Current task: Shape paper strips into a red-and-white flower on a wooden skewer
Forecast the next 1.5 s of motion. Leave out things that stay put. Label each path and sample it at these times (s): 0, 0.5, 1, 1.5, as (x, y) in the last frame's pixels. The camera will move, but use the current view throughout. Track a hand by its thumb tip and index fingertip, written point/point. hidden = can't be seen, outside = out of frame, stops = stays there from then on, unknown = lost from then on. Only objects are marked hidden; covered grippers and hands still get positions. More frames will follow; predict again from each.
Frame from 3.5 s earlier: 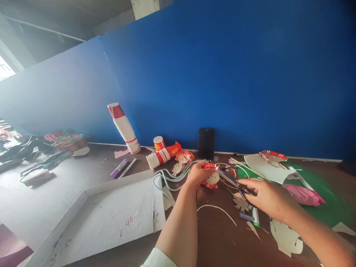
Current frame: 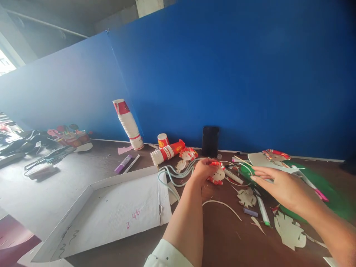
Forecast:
dark-handled scissors: (263, 177) (274, 187) stops
right hand: (251, 178)/(251, 169) (221, 169)/(219, 164) (223, 169)/(220, 165) (227, 166)/(224, 164)

